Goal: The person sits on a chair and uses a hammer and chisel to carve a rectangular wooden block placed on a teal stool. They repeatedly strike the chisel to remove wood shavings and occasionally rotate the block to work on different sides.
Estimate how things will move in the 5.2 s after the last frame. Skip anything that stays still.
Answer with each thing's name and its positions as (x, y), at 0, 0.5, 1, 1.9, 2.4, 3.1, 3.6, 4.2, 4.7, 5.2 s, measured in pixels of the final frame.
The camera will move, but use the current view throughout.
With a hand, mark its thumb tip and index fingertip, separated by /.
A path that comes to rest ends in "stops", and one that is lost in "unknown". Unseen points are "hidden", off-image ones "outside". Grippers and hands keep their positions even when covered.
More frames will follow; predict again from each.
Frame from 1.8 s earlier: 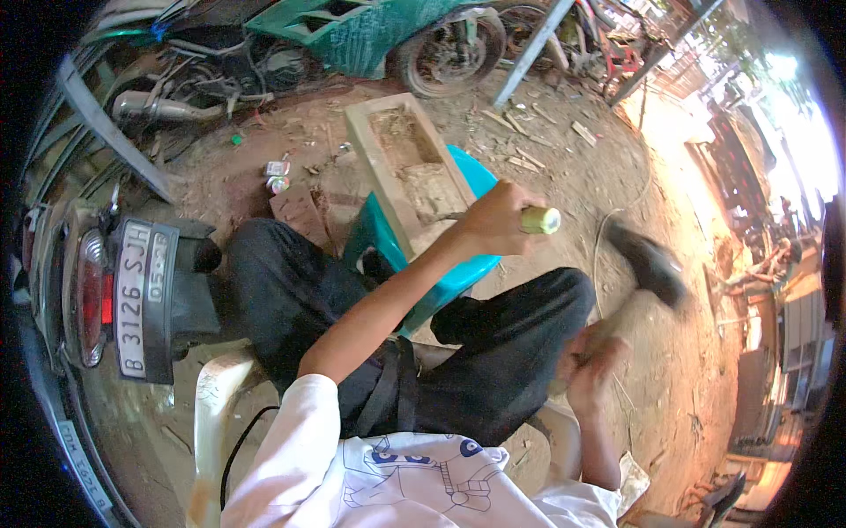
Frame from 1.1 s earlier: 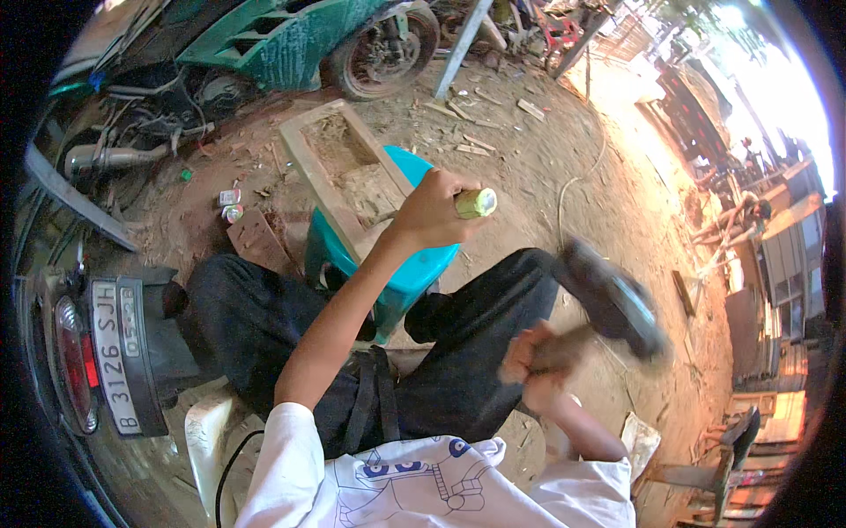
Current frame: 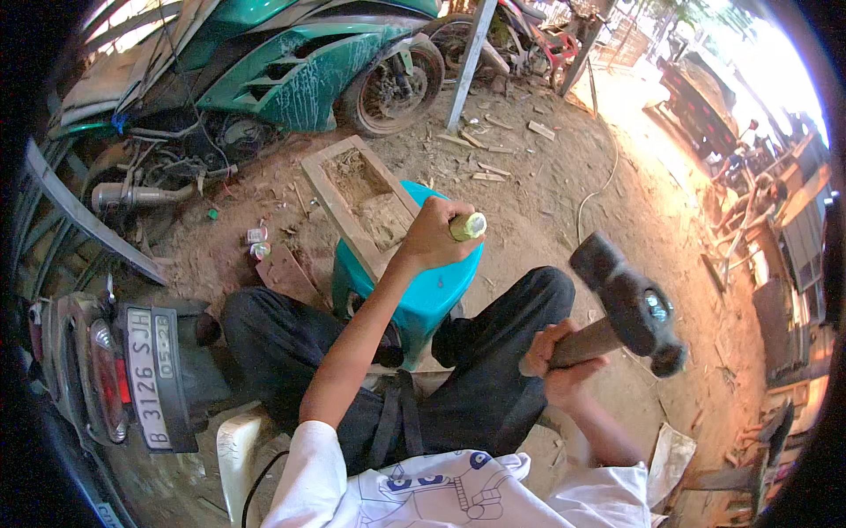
ball-peen hammer with wooden handle: (605, 334) (546, 284) (550, 282) (546, 287) (553, 286) (547, 283) (545, 290) (540, 292) stops
chisel with yellow-green handle: (452, 231) (375, 172) (340, 201) (367, 238) (415, 270) (423, 266) (417, 256) (405, 255) (341, 202) (345, 241)
rectangular wooden block with carved recess: (364, 205) (364, 216) (363, 211) (383, 235) (389, 247) stops
left hand: (477, 232)/(466, 234) (399, 135)/(391, 154) (362, 198)/(337, 205) (388, 238)/(364, 234) (437, 276)/(415, 263) (431, 273)/(420, 254) (418, 264)/(418, 249) (420, 261)/(415, 253) (361, 210)/(331, 200) (351, 248)/(337, 229)
right hand: (585, 338)/(537, 345) (569, 312)/(531, 349) (572, 301)/(536, 341) (568, 303)/(535, 347) (574, 302)/(541, 347) (570, 306)/(541, 355) (566, 307)/(538, 353) (560, 304)/(535, 349) stops

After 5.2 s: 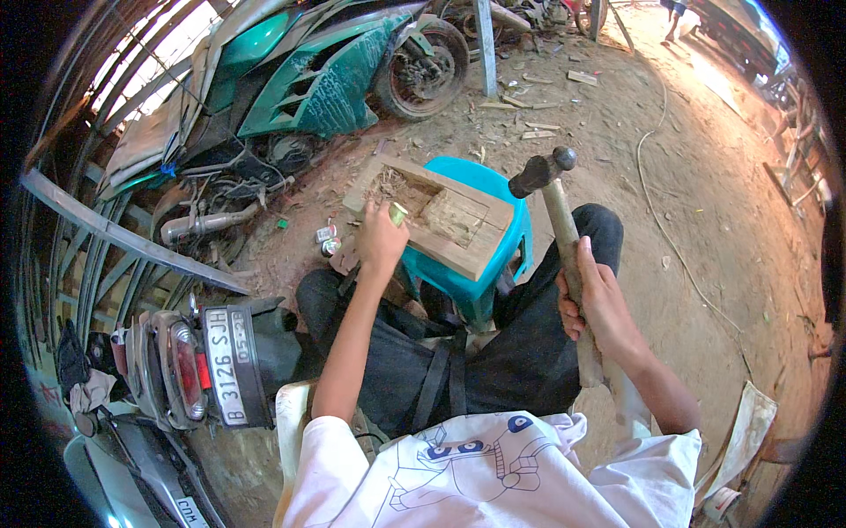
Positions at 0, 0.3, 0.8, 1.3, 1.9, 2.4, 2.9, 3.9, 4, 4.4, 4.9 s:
ball-peen hammer with wooden handle: (564, 231) (565, 232) (559, 233) (560, 246) (558, 245) (558, 249) (562, 252) outside outside (431, 50) (493, 56)
chisel with yellow-green handle: (394, 214) (406, 229) (372, 181) (368, 187) (371, 184) (374, 171) (377, 175) (403, 176) (405, 174) (405, 171) (413, 169)
left hand: (400, 220)/(385, 205) (412, 231)/(392, 221) (368, 135)/(373, 171) (363, 152)/(372, 180) (366, 150)/(379, 181) (369, 137)/(382, 168) (371, 142)/(384, 174) (419, 156)/(418, 176) (421, 156)/(422, 176) (419, 153)/(422, 173) (422, 151)/(424, 169)
right hand: (585, 237)/(570, 292) (585, 236)/(570, 291) (556, 259)/(566, 299) (552, 283)/(567, 307) (551, 279)/(571, 306) (552, 282)/(567, 305) (557, 283)/(571, 305) (508, 100)/(515, 93) (474, 107)/(485, 98) (434, 141)/(459, 152) (460, 170)/(479, 177)

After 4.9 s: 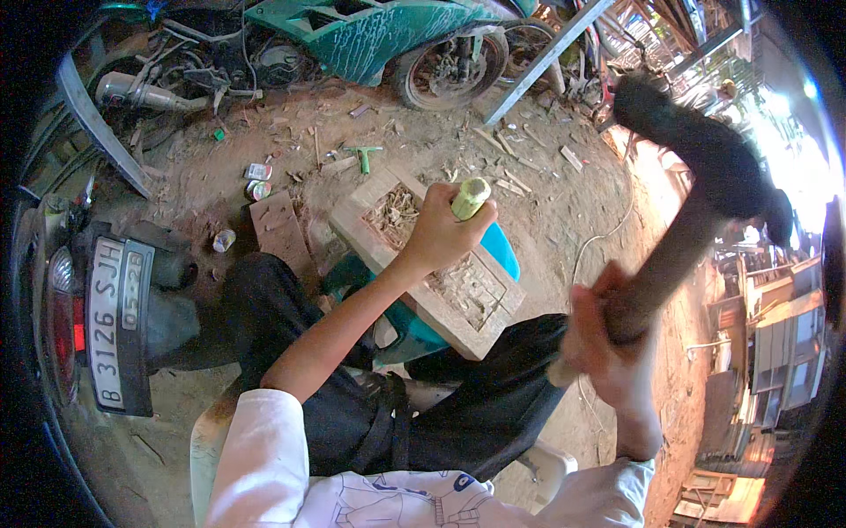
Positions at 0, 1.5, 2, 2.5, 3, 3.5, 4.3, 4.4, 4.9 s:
ball-peen hammer with wooden handle: (685, 240) (744, 322) (668, 339) (684, 359) (673, 361) (719, 414) (691, 395) stops
chisel with yellow-green handle: (463, 211) (491, 234) (498, 253) (501, 262) (525, 292) (521, 298) stops
left hand: (489, 201)/(473, 217) (517, 237)/(496, 238) (525, 268)/(522, 256) (534, 280)/(523, 269) (556, 320)/(546, 293) (559, 322)/(547, 300) (558, 318)/(542, 305) (557, 321)/(544, 304) (554, 326)/(544, 306)
right hand: (569, 293)/(579, 308) (625, 331)/(643, 324) (600, 359)/(618, 355) (600, 390)/(615, 393) (611, 399)/(631, 369) (638, 428)/(656, 432) (624, 428)/(640, 423) (620, 429)/(641, 414) (618, 432)/(638, 398)

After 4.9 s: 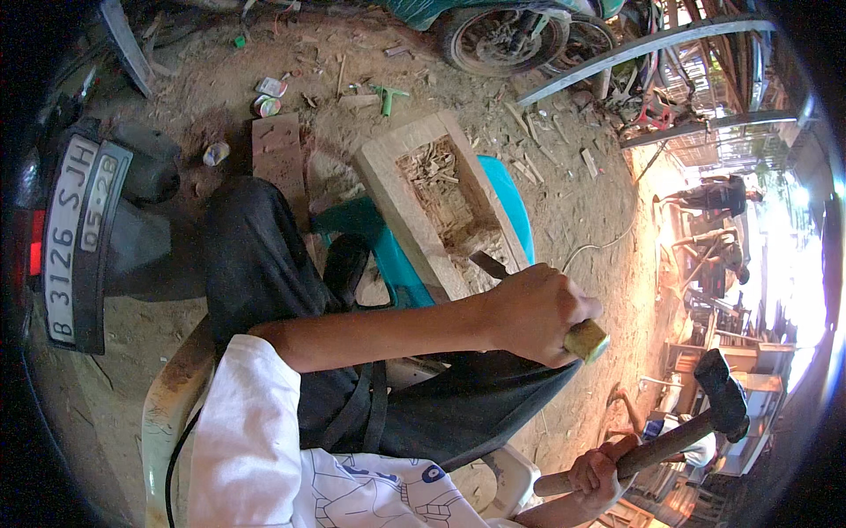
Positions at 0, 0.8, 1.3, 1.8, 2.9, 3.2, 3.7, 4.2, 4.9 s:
ball-peen hammer with wooden handle: (668, 445) (662, 438) (624, 399) (641, 426) (634, 456) (640, 452) (597, 397) (620, 404) (602, 395)
chisel with yellow-green handle: (546, 309) (548, 296) (540, 300) (542, 300) (536, 304) (534, 294) (528, 283) (529, 280) (533, 272)
left hand: (576, 346)/(573, 323) (578, 330)/(575, 308) (569, 335)/(569, 312) (569, 337)/(570, 313) (561, 336)/(559, 311) (556, 331)/(560, 310) (556, 324)/(554, 300) (552, 321)/(560, 297) (552, 311)/(562, 288)
right hand: (595, 459)/(625, 434) (592, 450)/(614, 445) (558, 436)/(578, 429) (564, 434)/(583, 431) (554, 425)/(568, 429) (552, 429)/(567, 431) (537, 418)/(551, 425) (548, 422)/(564, 417) (536, 423)/(554, 420)

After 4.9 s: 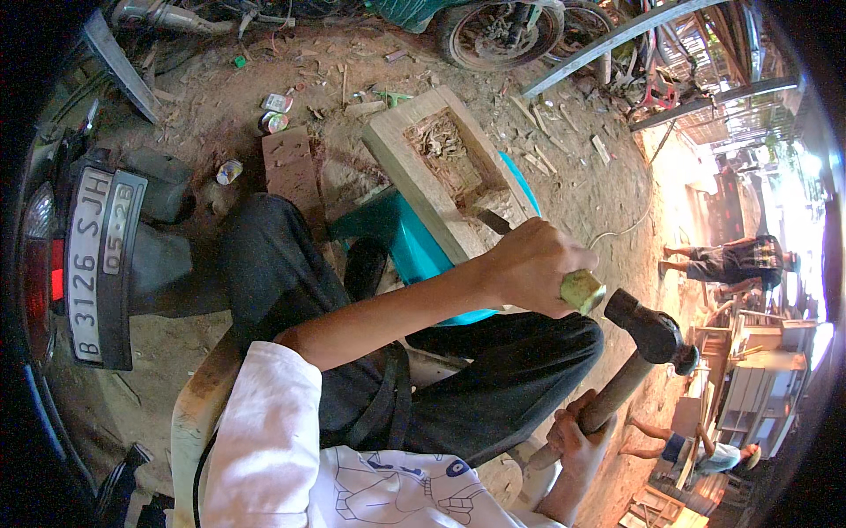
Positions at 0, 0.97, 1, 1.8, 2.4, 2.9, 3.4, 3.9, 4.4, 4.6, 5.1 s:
ball-peen hammer with wooden handle: (624, 381) (654, 410) (660, 421) (607, 364) (641, 443) (618, 384) (559, 478) (546, 456) (548, 462) (548, 467) (523, 480)
chisel with yellow-green handle: (545, 261) (538, 256) (540, 257) (529, 251) (524, 238) (540, 266) (468, 131) hidden hidden hidden (601, 188)
left hand: (566, 299)/(574, 275) (567, 301)/(561, 271) (567, 302)/(561, 272) (547, 285)/(554, 265) (545, 269)/(554, 246) (559, 303)/(569, 277) (502, 146)/(484, 126) (653, 334)/(648, 301) (658, 357)/(646, 330) (660, 365)/(646, 340) (644, 175)/(598, 183)
right hand: (559, 413)/(577, 409) (576, 410)/(596, 406) (571, 405)/(590, 403) (557, 395)/(574, 394) (565, 427)/(583, 439) (551, 403)/(563, 406) (538, 498)/(545, 494) (536, 474)/(539, 475) (538, 477)/(541, 480) (537, 481)/(540, 484) (518, 503)/(526, 502)

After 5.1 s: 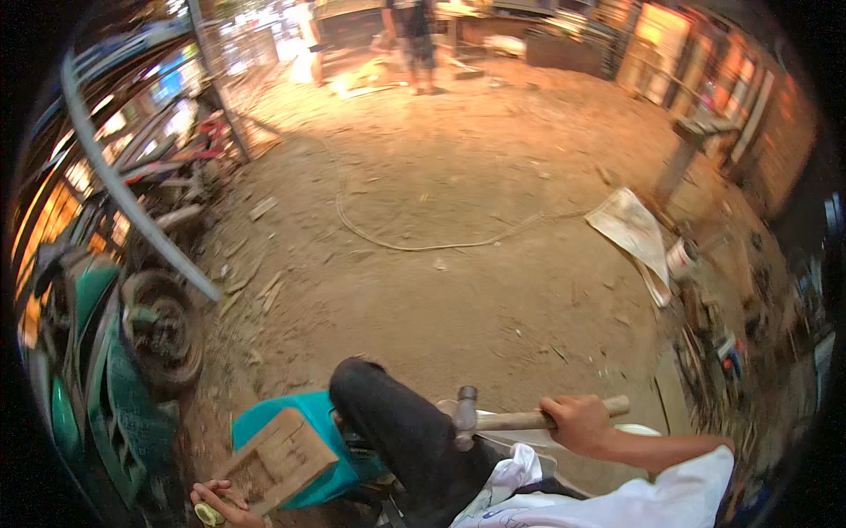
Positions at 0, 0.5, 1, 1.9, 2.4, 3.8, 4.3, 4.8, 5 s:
ball-peen hammer with wooden handle: (516, 421) (522, 413) (428, 387) (361, 401) (365, 400) stops
chisel with yellow-green handle: (214, 510) (242, 493) (231, 485) (242, 468) (244, 474) (233, 502) (231, 502) (234, 500) (236, 496)
left hand: (195, 485)/(213, 483) (224, 474)/(235, 477) (219, 471)/(223, 463) (215, 451)/(240, 458) (219, 453)/(243, 464) (207, 485)/(222, 492) (203, 484)/(221, 493) (209, 485)/(227, 490) (213, 481)/(231, 486)
right hand: (548, 422)/(548, 412) (553, 414)/(554, 406) (451, 402)/(463, 396) (388, 420)/(407, 414) (390, 422)/(407, 415) stops

